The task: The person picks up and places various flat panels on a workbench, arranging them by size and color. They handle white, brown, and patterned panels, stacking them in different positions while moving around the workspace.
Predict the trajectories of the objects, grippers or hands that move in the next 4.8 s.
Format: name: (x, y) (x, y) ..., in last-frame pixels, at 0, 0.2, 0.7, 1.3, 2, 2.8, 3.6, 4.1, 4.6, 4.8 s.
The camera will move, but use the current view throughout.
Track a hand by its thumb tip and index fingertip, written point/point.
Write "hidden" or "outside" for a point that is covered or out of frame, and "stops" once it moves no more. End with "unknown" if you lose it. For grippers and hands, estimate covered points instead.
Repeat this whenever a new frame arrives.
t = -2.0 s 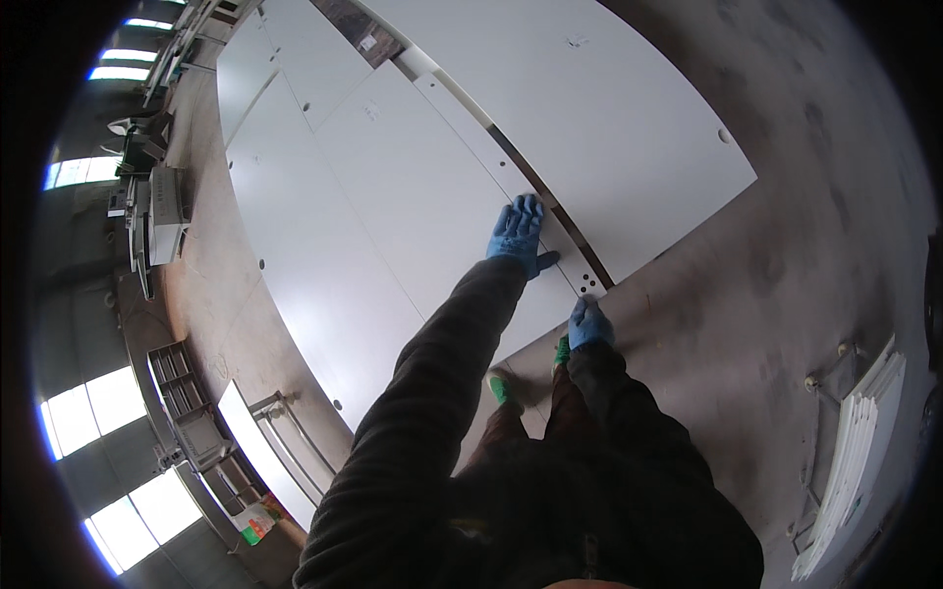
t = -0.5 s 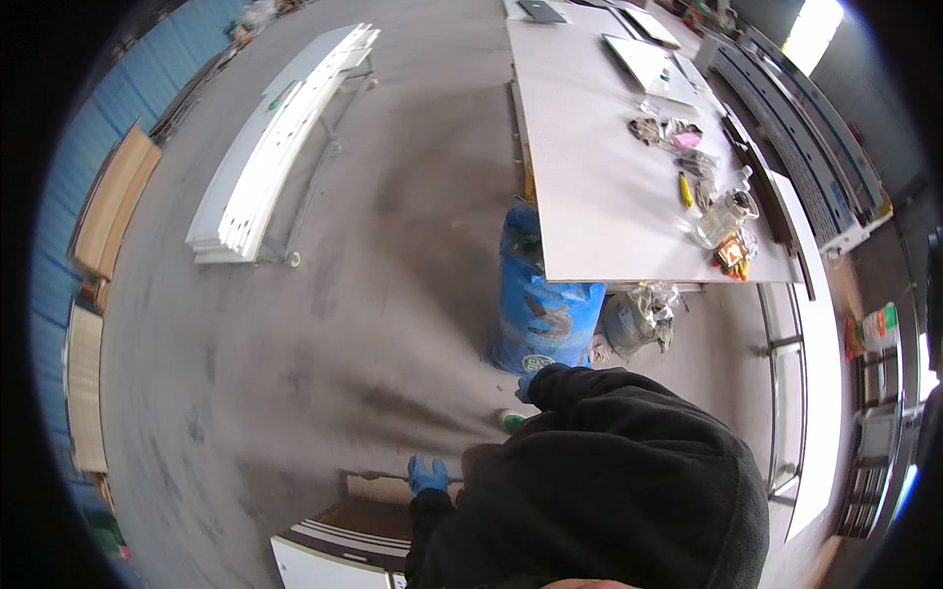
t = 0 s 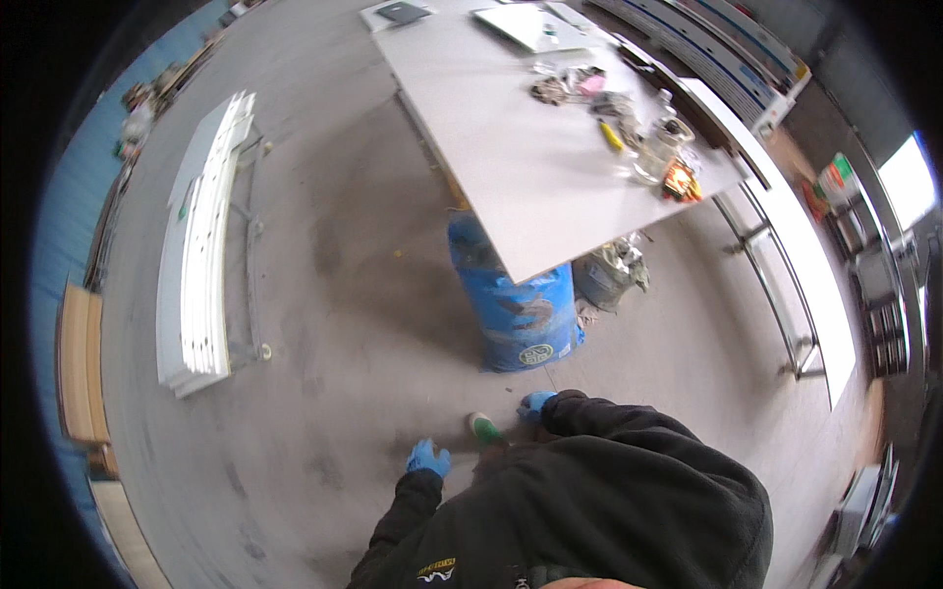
short brown wooden strip: (663, 82) (663, 82) (663, 82) (663, 82) (663, 82) (673, 109) (674, 106) (674, 110) (681, 100) (680, 87)
left hand: (446, 451)/(430, 440) (474, 399)/(458, 384) (669, 358)/(661, 336) (749, 244)/(741, 233) (762, 173)/(754, 159) (719, 139)/(709, 135) (721, 140)/(717, 140) (713, 132)/(702, 127) (717, 122)/(704, 117) (721, 113)/(709, 108)
right hand: (516, 412)/(523, 413) (570, 406)/(576, 404) (677, 399)/(675, 405) (745, 327)/(742, 334) (774, 235)/(772, 240) (718, 157)/(715, 161) (709, 151)/(711, 151) (706, 136)/(704, 139) (696, 104)/(690, 106) (705, 97)/(698, 98)

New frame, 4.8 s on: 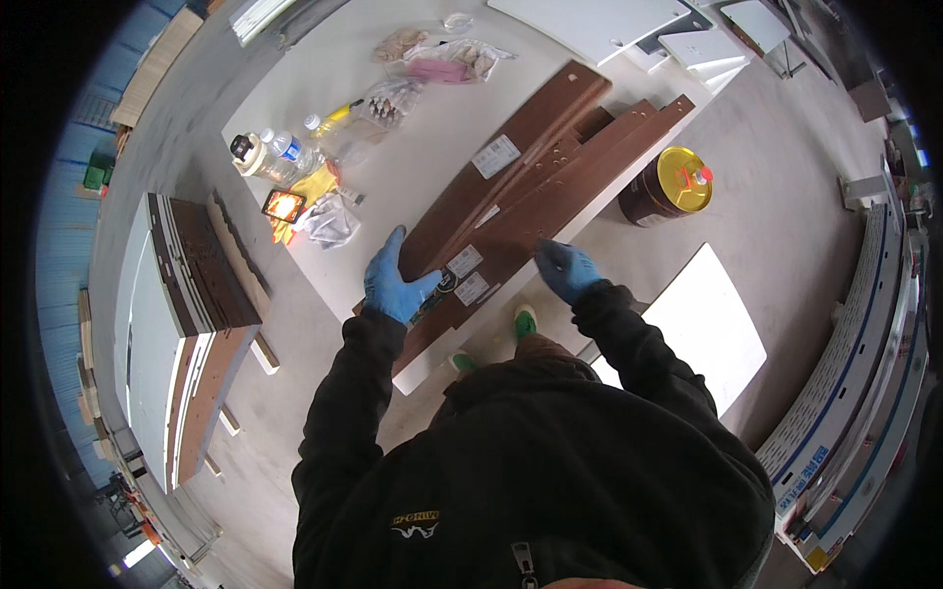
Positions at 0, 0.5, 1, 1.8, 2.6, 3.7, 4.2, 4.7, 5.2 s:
short brown wooden strip: (483, 177) (475, 188) (457, 224) (452, 226) (552, 146) (577, 131) (618, 100) stops
left hand: (432, 274)/(399, 229) (421, 283)/(390, 241) (439, 274)/(413, 243) (437, 270)/(412, 236) (532, 194)/(506, 146) (560, 161)/(536, 127) (617, 115)/(603, 92) (637, 112)/(626, 89) (697, 103)/(685, 84)
right hand: (541, 264)/(540, 251) (527, 302)/(526, 294) (534, 289)/(534, 286) (487, 255)/(479, 251) (596, 201)/(592, 198) (672, 127)/(665, 124) (680, 132)/(675, 132) (681, 148)/(674, 149) (721, 145)/(714, 146)

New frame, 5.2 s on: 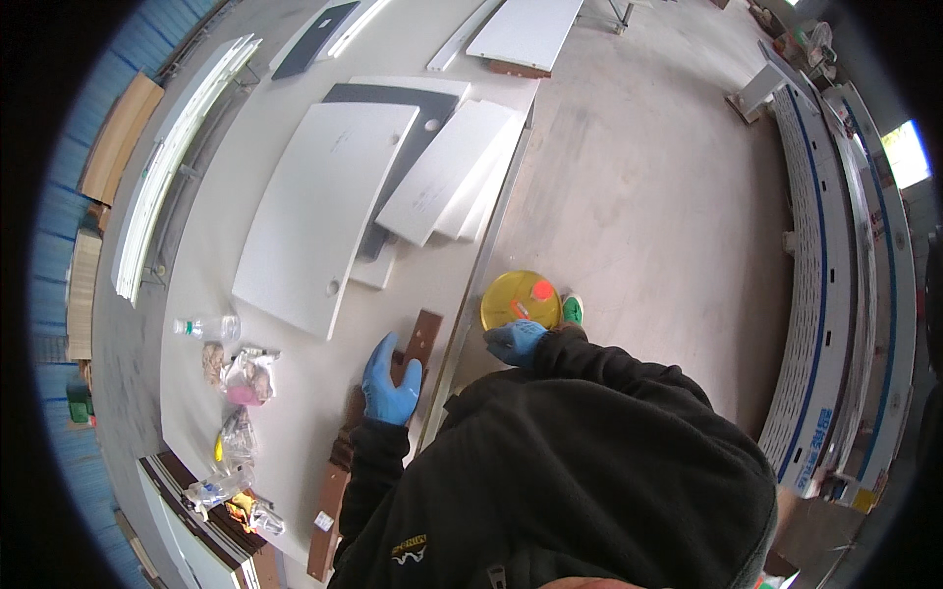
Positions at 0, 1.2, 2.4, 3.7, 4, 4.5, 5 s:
wide white panel: (526, 29) (526, 29) (531, 38) (437, 35) (436, 47) (375, 66) (375, 66)
plain brown panel with label: (516, 69) (516, 69) (516, 69) (516, 69) (516, 69) (516, 69) (547, 45)
left hand: (415, 363)/(395, 338) (572, 116)/(566, 120) (521, 87)/(528, 109) (409, 75)/(403, 81) (411, 81)/(405, 88) (445, 84)/(443, 96) (501, 110)/(513, 129)
right hand: (492, 348)/(490, 342) (655, 173)/(651, 170) (568, 5)/(578, 15) outside outside outside outside

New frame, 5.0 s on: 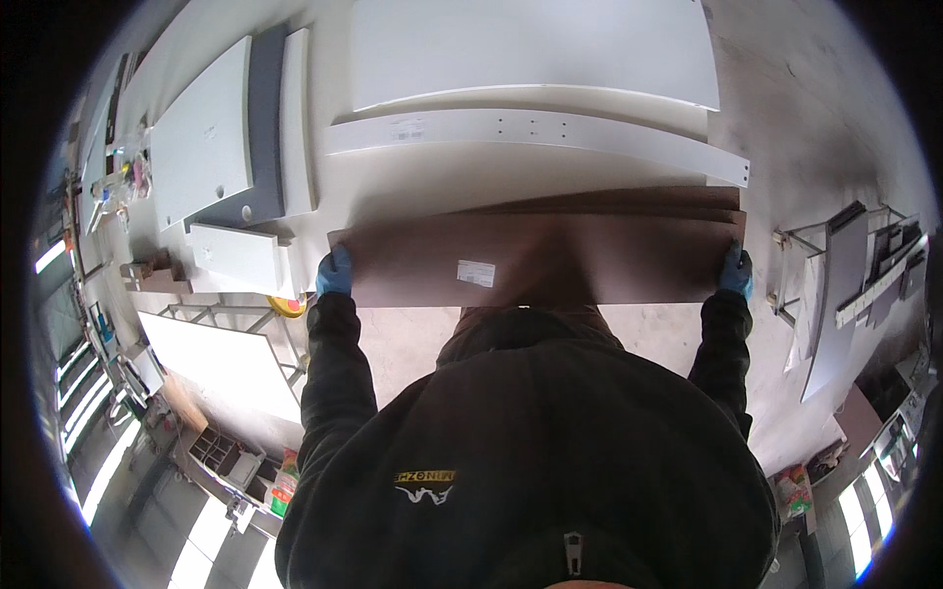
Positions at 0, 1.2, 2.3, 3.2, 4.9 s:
plain brown panel with label: (533, 259) (539, 52) (552, 39) stops
long brown panel with drilled holes: (648, 211) (648, 211) (554, 241) (588, 301) (605, 497)
left hand: (338, 245)/(340, 258) (320, 64)/(309, 78) (333, 244)/(338, 261) (323, 315)/(330, 303) (234, 357)/(222, 307)
right hand: (731, 242)/(736, 249) (716, 61)/(732, 64) (740, 227)/(742, 232) (794, 288)/(778, 279) (746, 345)/(732, 341)

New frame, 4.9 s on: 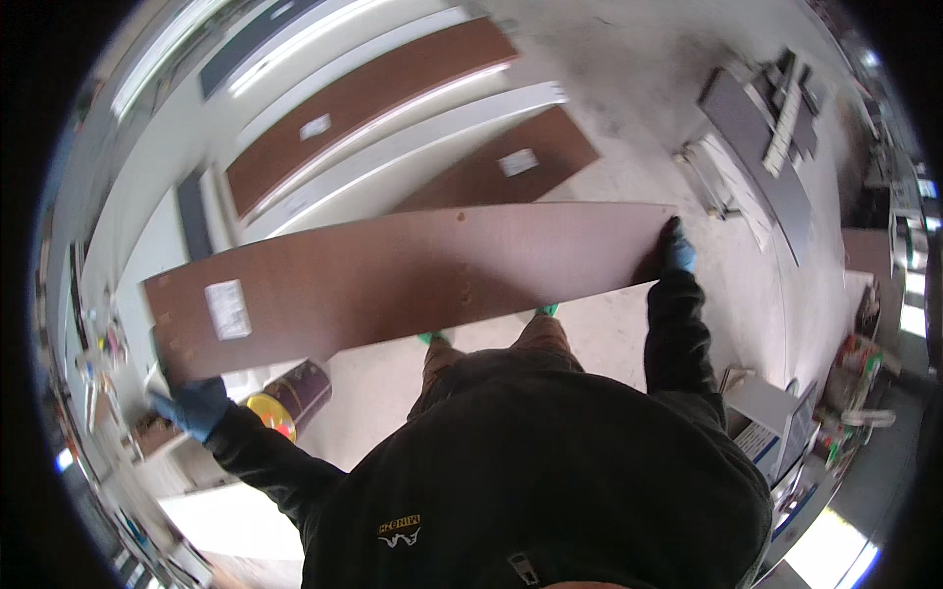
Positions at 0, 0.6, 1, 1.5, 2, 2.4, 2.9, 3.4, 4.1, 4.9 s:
long brown panel with drilled holes: (449, 268) (593, 186) (599, 92) (601, 17) outside outside outside outside (173, 28) (113, 117)
left hand: (187, 379)/(177, 340) (330, 157)/(307, 126) (656, 32)/(642, 29) outside outside outside outside outside (165, 19)/(168, 20) (100, 115)/(103, 115)
right hand: (671, 218)/(662, 231) (717, 229)/(695, 233) (713, 194)/(699, 214) (709, 61)/(710, 59) outside outside outside outside (181, 3)/outside (101, 90)/(100, 93)

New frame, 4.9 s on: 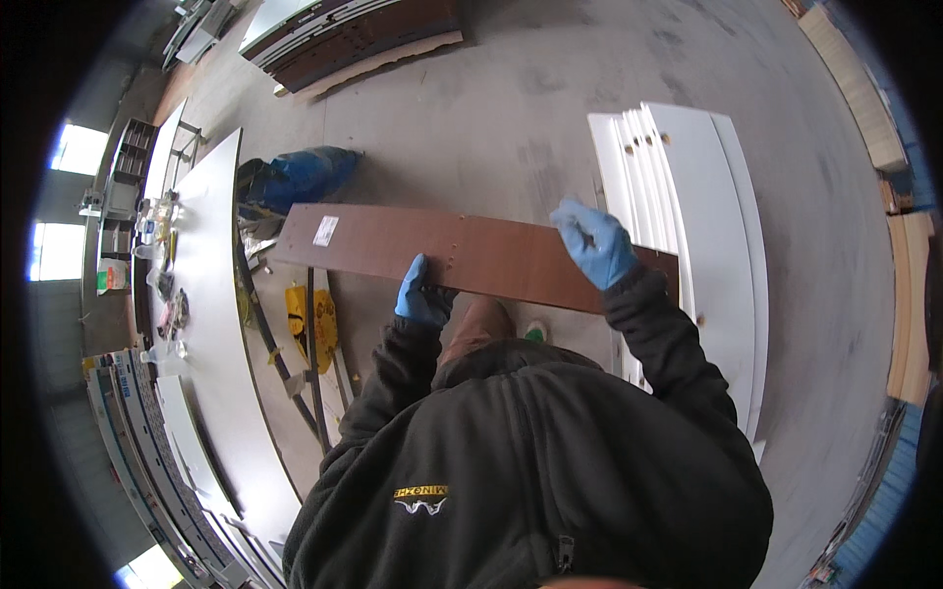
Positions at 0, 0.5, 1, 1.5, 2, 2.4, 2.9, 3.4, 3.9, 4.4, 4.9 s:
long brown panel with drilled holes: (460, 253) (465, 28) outside outside outside outside outside outside outside outside outside
left hand: (422, 259)/(438, 252) (447, 35)/(458, 36) outside outside outside outside outside outside outside outside outside
right hand: (563, 228)/(564, 215) (533, 42)/(537, 38) outside outside outside outside outside outside outside outside outside

